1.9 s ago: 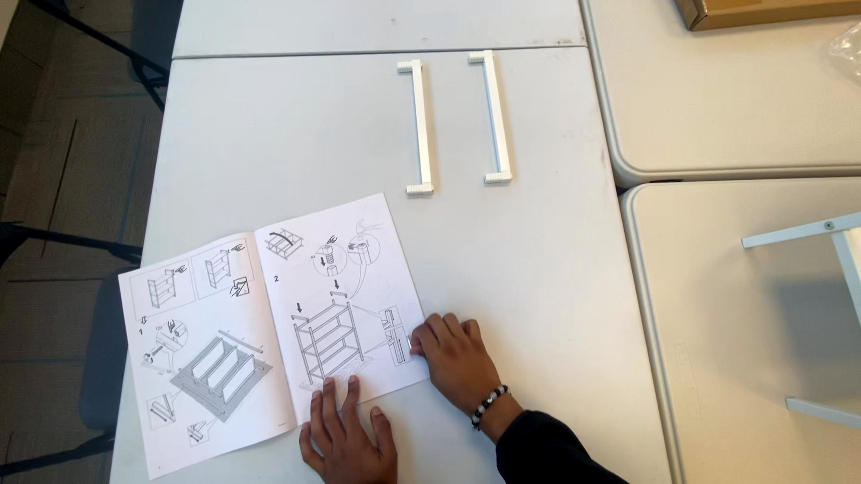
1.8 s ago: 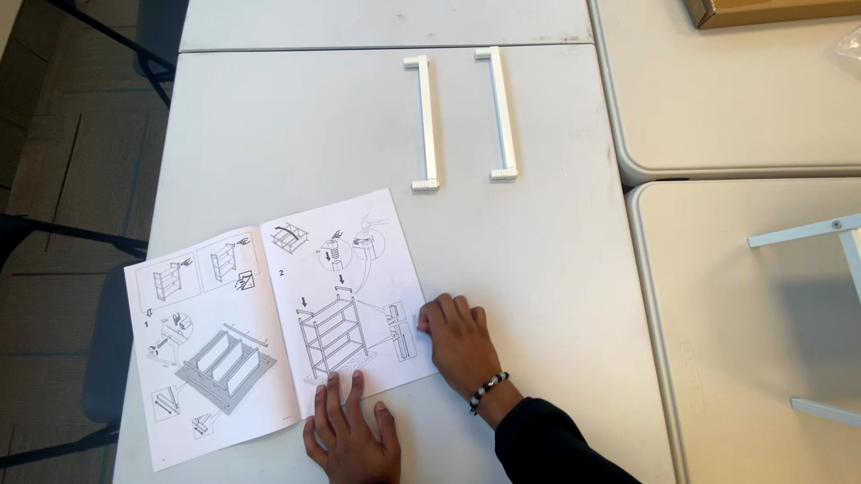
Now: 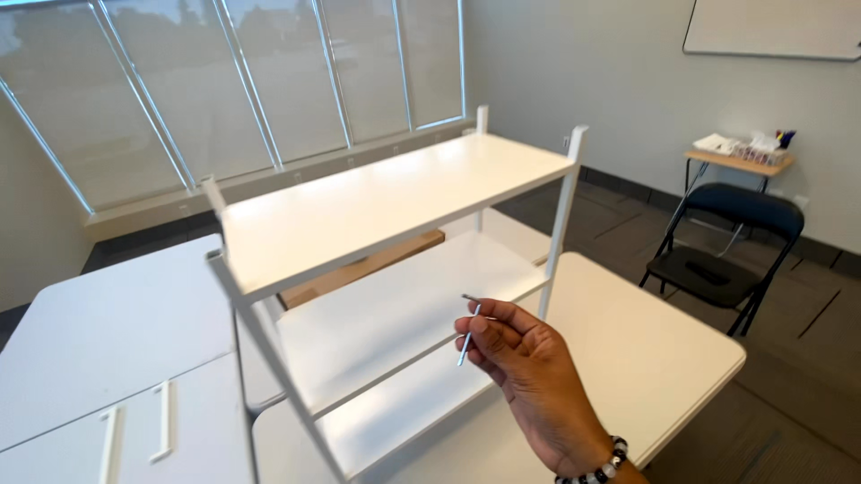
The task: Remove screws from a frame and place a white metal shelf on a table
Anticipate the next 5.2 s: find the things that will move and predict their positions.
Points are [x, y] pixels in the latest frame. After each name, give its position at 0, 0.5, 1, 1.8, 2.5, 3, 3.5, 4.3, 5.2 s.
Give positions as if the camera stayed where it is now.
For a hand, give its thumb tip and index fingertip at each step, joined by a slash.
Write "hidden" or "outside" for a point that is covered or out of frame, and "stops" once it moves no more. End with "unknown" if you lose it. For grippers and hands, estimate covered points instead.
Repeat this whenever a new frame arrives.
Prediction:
silver L-shaped hex key: [470, 332] [603, 216] [587, 187] [566, 204] [579, 193] [593, 178] [588, 181] [591, 182] [565, 182]
right hand: [477, 324]/[472, 305] [614, 201]/[602, 203] [589, 173]/[578, 182] [557, 195]/[561, 203] [570, 181]/[570, 191] [599, 191]/[584, 190] [594, 197]/[593, 191] [595, 196]/[597, 188] [569, 187]/[564, 198]

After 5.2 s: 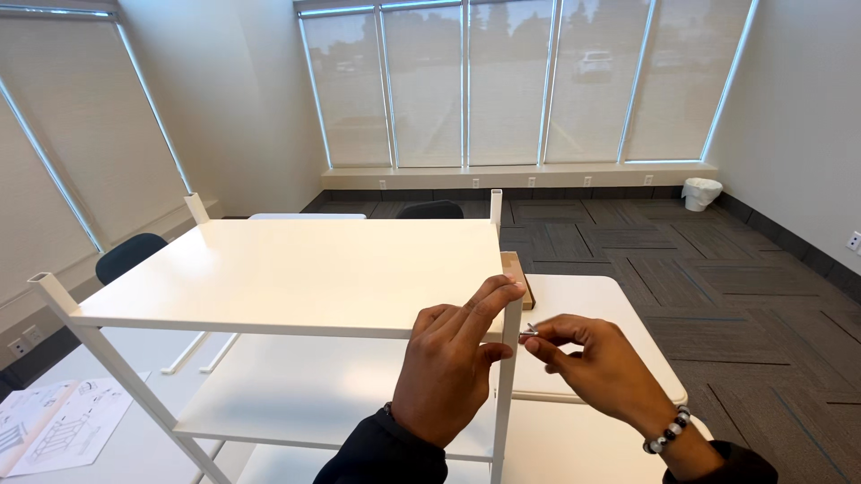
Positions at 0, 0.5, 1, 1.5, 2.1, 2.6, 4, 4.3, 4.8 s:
silver L-shaped hex key: [531, 331] [544, 329] [537, 318] [541, 343] [544, 358] [551, 345] [542, 333] [540, 332] [540, 306]
right hand: [527, 342]/[522, 351] [593, 317]/[538, 326] [618, 303]/[532, 308] [629, 339]/[521, 365] [641, 334]/[528, 366] [655, 319]/[548, 288] [544, 351]/[562, 354] [544, 344]/[545, 326] [541, 329]/[538, 322]

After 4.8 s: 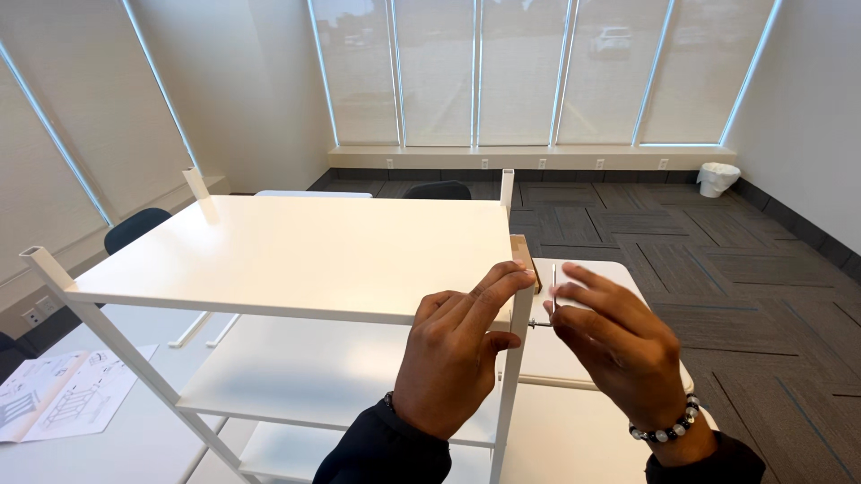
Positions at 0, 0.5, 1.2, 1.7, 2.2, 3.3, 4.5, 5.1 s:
silver L-shaped hex key: [554, 296] [561, 304] [557, 322] [555, 326] [563, 355] [570, 404] outside outside
small silver screw: [531, 323] [533, 324] [532, 321] [532, 324] [531, 321] hidden hidden [474, 329]
left hand: [500, 333]/[526, 282] [500, 332]/[529, 279] [499, 330]/[527, 278] [498, 335]/[526, 281] [501, 333]/[528, 279] [507, 339]/[532, 276] outside outside
right hand: [554, 320]/[551, 312] [568, 345]/[579, 285] [566, 302]/[538, 340] [560, 333]/[552, 322] [554, 339]/[542, 323] [564, 386]/[559, 372] outside [534, 428]/[525, 422]

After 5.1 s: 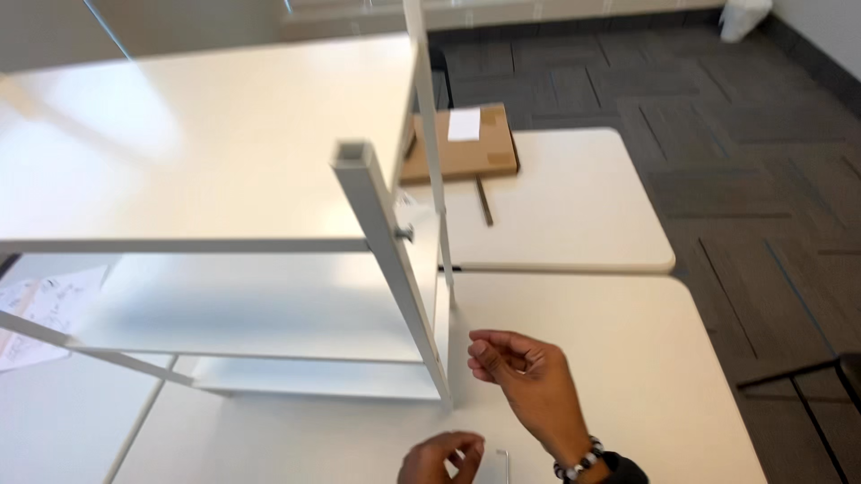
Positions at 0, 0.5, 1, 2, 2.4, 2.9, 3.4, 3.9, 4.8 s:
silver L-shaped hex key: [507, 465] [507, 465] [507, 465] [507, 465] [507, 465] [507, 465] [513, 470] [510, 460] [526, 364]
small silver screw: [404, 234] [429, 234] [447, 239] [603, 394] [553, 433] [533, 425] stops
left hand: [479, 445]/[483, 443] [384, 294]/[407, 262] [403, 277]/[443, 289] [540, 447]/[546, 446] outside/[497, 454] outside/[495, 459] [495, 456]/[500, 460] outside [426, 370]/[440, 355]
right hand: [476, 347]/[469, 337] [426, 233]/[416, 228] [437, 263]/[434, 243] [593, 398]/[591, 391] [550, 437]/[547, 434] [536, 436]/[532, 419] [514, 451]/[520, 452] [525, 469]/[514, 453] [528, 352]/[514, 352]

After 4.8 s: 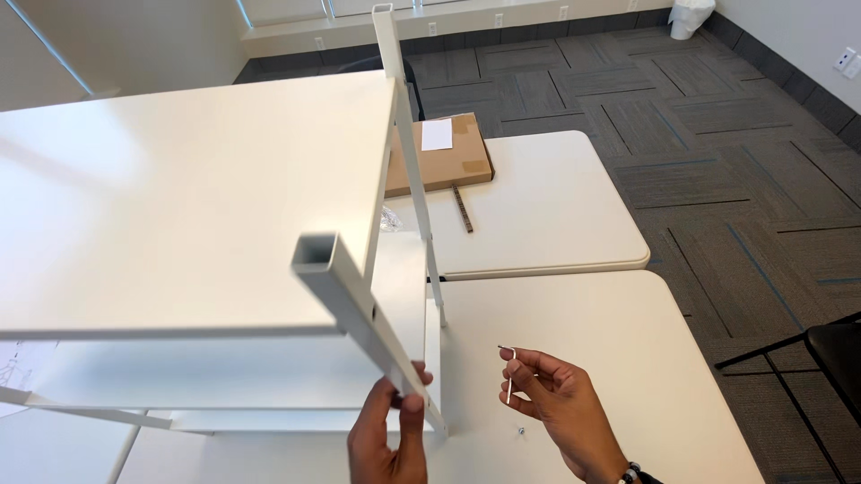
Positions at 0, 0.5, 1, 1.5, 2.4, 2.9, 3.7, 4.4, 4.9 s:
silver L-shaped hex key: [511, 372] [508, 317] [460, 176] [425, 115] [425, 112] [418, 101] [418, 91] stops
right hand: [512, 363]/[499, 363] [509, 303]/[496, 302] [456, 160]/[451, 159] [420, 100]/[418, 106] [419, 99]/[420, 101] [407, 106]/[412, 98] [422, 151]/[417, 126] [421, 107]/[429, 88] [433, 63]/[440, 106]

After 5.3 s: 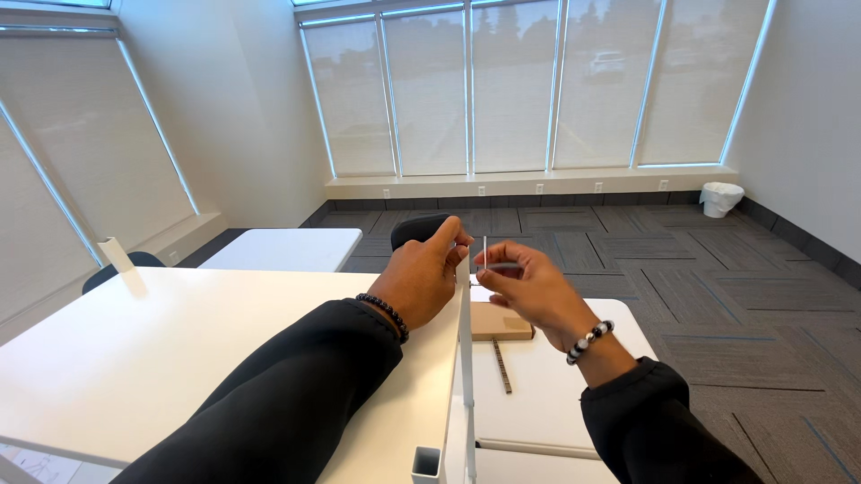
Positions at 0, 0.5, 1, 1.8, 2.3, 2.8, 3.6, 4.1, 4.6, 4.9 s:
silver L-shaped hex key: [486, 255] [484, 289] [482, 282] [486, 265] [487, 265] [487, 277] [487, 281] [490, 267] [490, 272] [524, 279]
right hand: [474, 276]/[475, 267] [503, 311]/[483, 293] [494, 254]/[477, 288] [551, 229]/[475, 258] [548, 235]/[484, 260] [537, 246]/[483, 275] [548, 237]/[472, 274] [487, 266]/[483, 271] [486, 284]/[485, 275] [513, 285]/[512, 279]

